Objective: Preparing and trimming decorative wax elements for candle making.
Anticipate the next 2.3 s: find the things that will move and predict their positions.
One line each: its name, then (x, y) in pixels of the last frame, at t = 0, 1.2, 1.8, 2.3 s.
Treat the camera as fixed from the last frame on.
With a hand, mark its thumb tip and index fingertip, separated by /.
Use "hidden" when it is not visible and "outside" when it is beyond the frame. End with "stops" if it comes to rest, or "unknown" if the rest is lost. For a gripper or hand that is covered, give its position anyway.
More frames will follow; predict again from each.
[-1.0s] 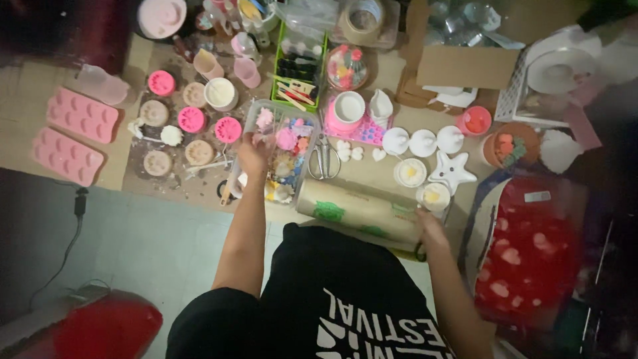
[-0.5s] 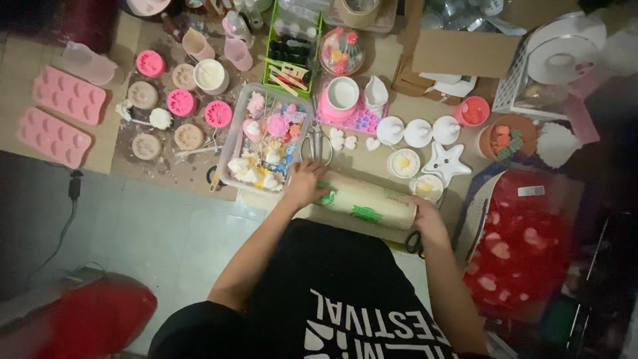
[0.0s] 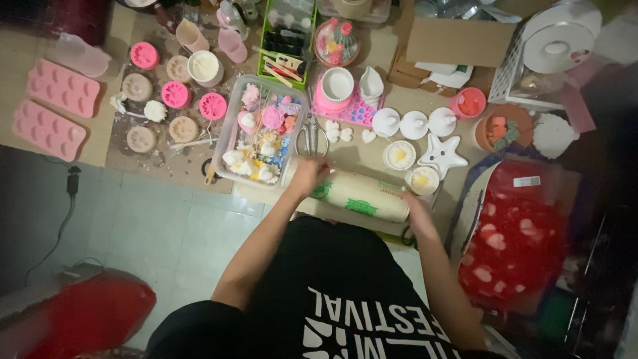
white wax heart: (368, 137) (374, 123) (365, 132) (371, 141)
tiny white wax piece: hidden (336, 181) (342, 175) (348, 169)
left hand: (329, 171)/(328, 168) (336, 179)/(334, 177) (337, 173)/(339, 170) (343, 166)/(346, 163)
right hand: (403, 193)/(396, 192) (365, 129)/(378, 124) (358, 135)/(370, 129) (375, 141)/(372, 135)

